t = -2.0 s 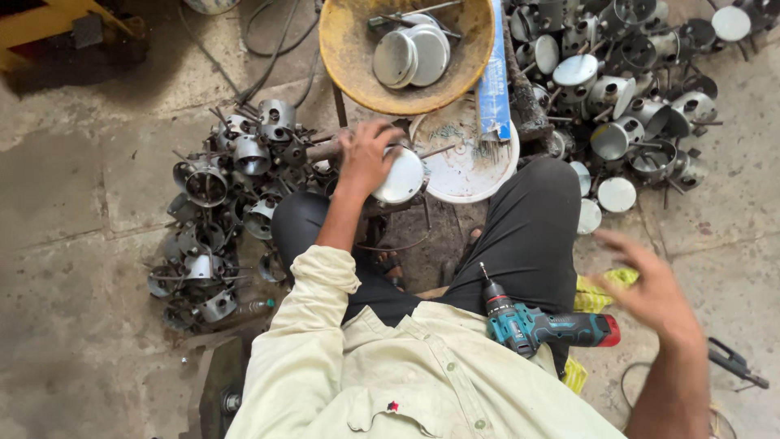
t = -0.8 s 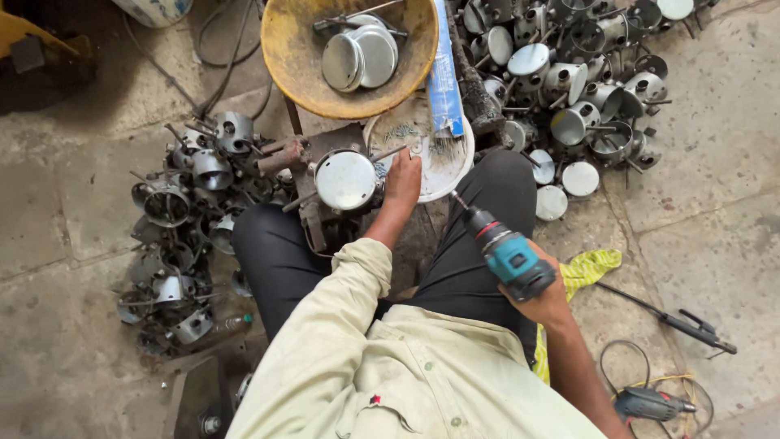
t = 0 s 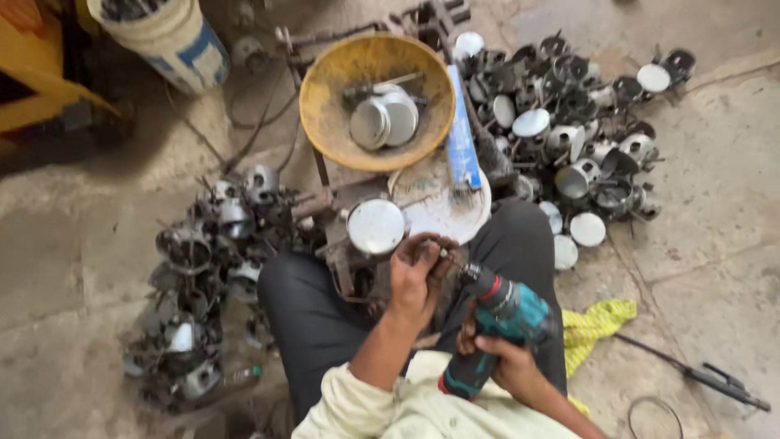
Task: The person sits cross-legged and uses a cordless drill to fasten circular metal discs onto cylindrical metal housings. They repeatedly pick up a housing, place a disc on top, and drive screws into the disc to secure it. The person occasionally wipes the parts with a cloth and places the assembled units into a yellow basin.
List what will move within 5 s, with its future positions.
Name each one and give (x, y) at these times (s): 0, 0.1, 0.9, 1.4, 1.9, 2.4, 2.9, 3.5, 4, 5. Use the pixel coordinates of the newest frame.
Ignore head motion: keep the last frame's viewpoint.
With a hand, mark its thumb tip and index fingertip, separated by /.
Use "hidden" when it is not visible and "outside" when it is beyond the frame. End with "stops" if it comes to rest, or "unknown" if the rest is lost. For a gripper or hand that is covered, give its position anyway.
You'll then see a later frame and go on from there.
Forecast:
teal cordless drill: (502, 320) (499, 319) (499, 301) (521, 303) (516, 301) (518, 297) (514, 287) (450, 259) (441, 247) (410, 200)
metal housing with disc lid and cross rod: (377, 228) (377, 228) (377, 228) (384, 234) (388, 238) (385, 227) (387, 224) (393, 234) (392, 235) (387, 228)
small screw: (441, 252) (440, 254) (441, 244) (466, 241) (466, 242) (467, 241) (460, 232) (398, 220) (394, 220) hidden
left hand: (436, 248)/(436, 240) (432, 253)/(430, 242) (428, 255)/(414, 235) (411, 255)/(369, 210) (397, 270)/(375, 218) (398, 253)/(362, 205) (399, 254)/(361, 206) (405, 265)/(373, 212) (407, 265)/(375, 215) (404, 255)/(365, 207)
right hand: (484, 349)/(475, 312) (488, 346)/(471, 318) (483, 325)/(474, 296) (500, 321)/(497, 293) (497, 319)/(494, 291) (498, 316)/(494, 289) (493, 309)/(491, 281) (450, 285)/(454, 267) (445, 271)/(449, 254) (433, 223)/(434, 205)

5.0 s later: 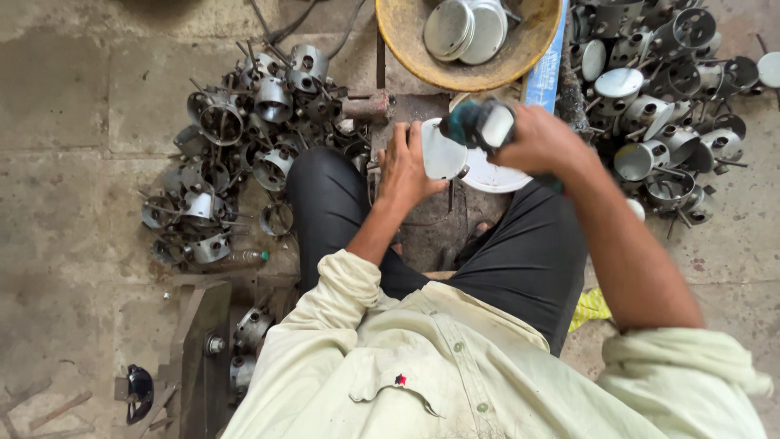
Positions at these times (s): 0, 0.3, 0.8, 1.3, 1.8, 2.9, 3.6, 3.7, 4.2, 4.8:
teal cordless drill: (479, 127) (467, 95) (458, 87) (459, 90) (606, 159) (622, 247) (543, 271) (543, 274) (523, 287) (541, 260)
left hand: (442, 186)/(418, 122) (444, 181)/(418, 121) (441, 183)/(418, 125) (440, 184)/(416, 125) (449, 188)/(426, 120) (513, 153)/(515, 155) (475, 185)/(481, 185) (473, 186)/(480, 187) (479, 194)/(487, 196) (453, 182)/(425, 110)
right hand: (495, 160)/(500, 141) (488, 127)/(486, 114) (488, 120)/(480, 105) (490, 121)/(486, 108) (578, 194)/(582, 157) (603, 260)/(599, 237) (513, 295)/(512, 252) (513, 297)/(511, 254) (506, 294)/(517, 265) (516, 278)/(520, 264)

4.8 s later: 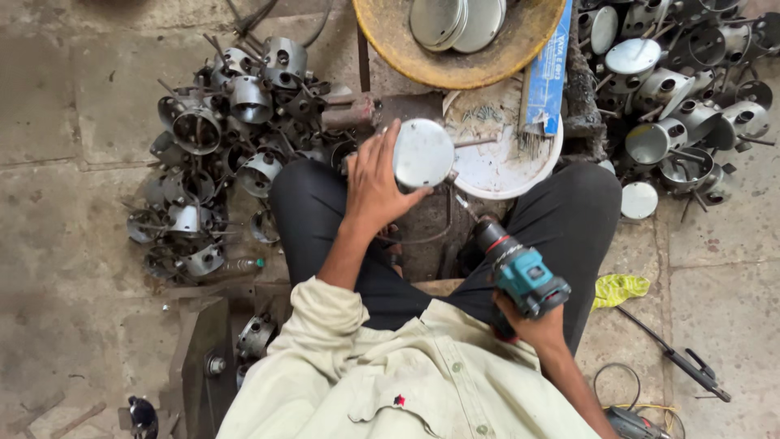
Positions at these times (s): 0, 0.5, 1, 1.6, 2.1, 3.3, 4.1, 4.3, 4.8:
teal cordless drill: (523, 276) (522, 294) (508, 283) (500, 266) (496, 227) (478, 199) (477, 211) (470, 210) (494, 201)
small screw: (458, 198) (453, 219) (440, 212) (435, 204) (430, 194) hidden hidden hidden hidden
left hand: (429, 195)/(393, 121) (429, 206)/(397, 153) (432, 204)/(392, 158) (430, 209)/(393, 160) (432, 207)/(397, 159) (433, 204)/(395, 152) (428, 201)/(392, 153) (426, 199)/(392, 153) (424, 194)/(389, 141)
right hand: (497, 294)/(501, 280) (494, 307)/(498, 294) (491, 296)/(495, 279) (498, 283)/(491, 250) (506, 255)/(496, 226) (499, 218)/(505, 202) (521, 215)/(477, 174) (509, 204)/(467, 180) (540, 214)/(503, 175)

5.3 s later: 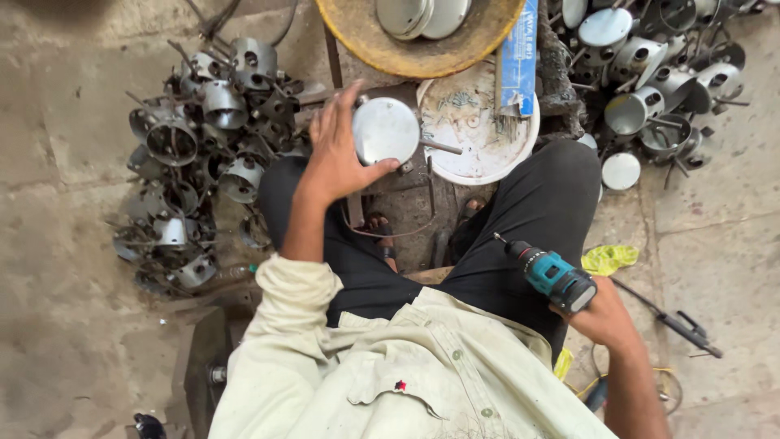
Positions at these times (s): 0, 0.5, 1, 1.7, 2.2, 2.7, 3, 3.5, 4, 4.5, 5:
teal cordless drill: (552, 276) (538, 274) (538, 271) (542, 260) (542, 262) (548, 259) (550, 257) stops
left hand: (399, 171)/(359, 85) (383, 178)/(385, 99) (362, 158)/(304, 108) (395, 163)/(344, 81) (419, 152)/(353, 87) (409, 157)/(340, 97) (409, 155)/(345, 95) (412, 166)/(361, 117) (344, 157)/(326, 117) (387, 168)/(338, 100) (394, 166)/(337, 95)
right hand: (555, 307)/(563, 294) (540, 302)/(547, 288) (539, 303)/(540, 282) (541, 292)/(535, 275) (540, 294)/(534, 274) (544, 295)/(535, 270) (545, 294)/(536, 269) (546, 289)/(538, 267) stops

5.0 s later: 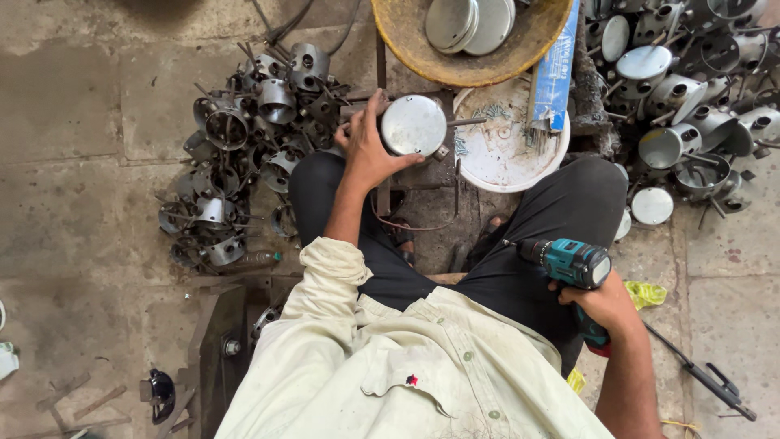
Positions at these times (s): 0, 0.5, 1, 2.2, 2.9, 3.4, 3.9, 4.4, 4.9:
teal cordless drill: (572, 265) (574, 262) (576, 261) (496, 169) (465, 119) (462, 114) (436, 108) (429, 108) (427, 109)
metal housing with disc lid and cross rod: (413, 128) (405, 129) (414, 128) (409, 127) (397, 127) stops
left hand: (423, 164)/(377, 92) (424, 161)/(373, 95) (427, 163)/(380, 93) (417, 164)/(401, 102) (419, 160)/(411, 112) stops
right hand: (565, 300)/(558, 275) (568, 297)/(559, 274) (570, 297)/(562, 273) (497, 202)/(495, 173) (476, 156)/(473, 143) (486, 149)/(482, 135) (471, 119)/(475, 104) (467, 115)/(480, 99) (465, 117)/(471, 97)

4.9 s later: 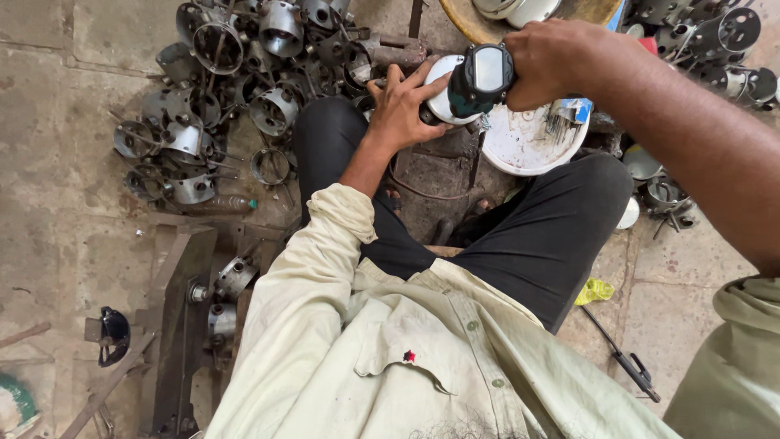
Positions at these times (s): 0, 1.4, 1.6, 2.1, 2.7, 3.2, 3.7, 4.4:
teal cordless drill: (483, 78) (524, 75) (581, 123) (594, 169) (581, 168) (577, 176) (578, 172) (580, 132)
metal housing with disc lid and cross rod: (450, 90) (452, 84) (457, 93) (480, 106) (481, 103) (481, 107) (482, 102) (476, 106)
left hand: (445, 131)/(451, 79) (438, 126)/(450, 75) (438, 135)/(455, 67) (472, 146)/(492, 68) (461, 144)/(486, 63) (456, 144)/(492, 63) (477, 144)/(504, 72) (471, 142)/(497, 76)
right hand: (524, 95)/(529, 76) (568, 105)/(569, 79) (590, 158)/(588, 136) (576, 202)/(584, 179) (562, 196)/(567, 177) (558, 203)/(562, 183) (554, 200)/(559, 183) (563, 167)/(566, 129)

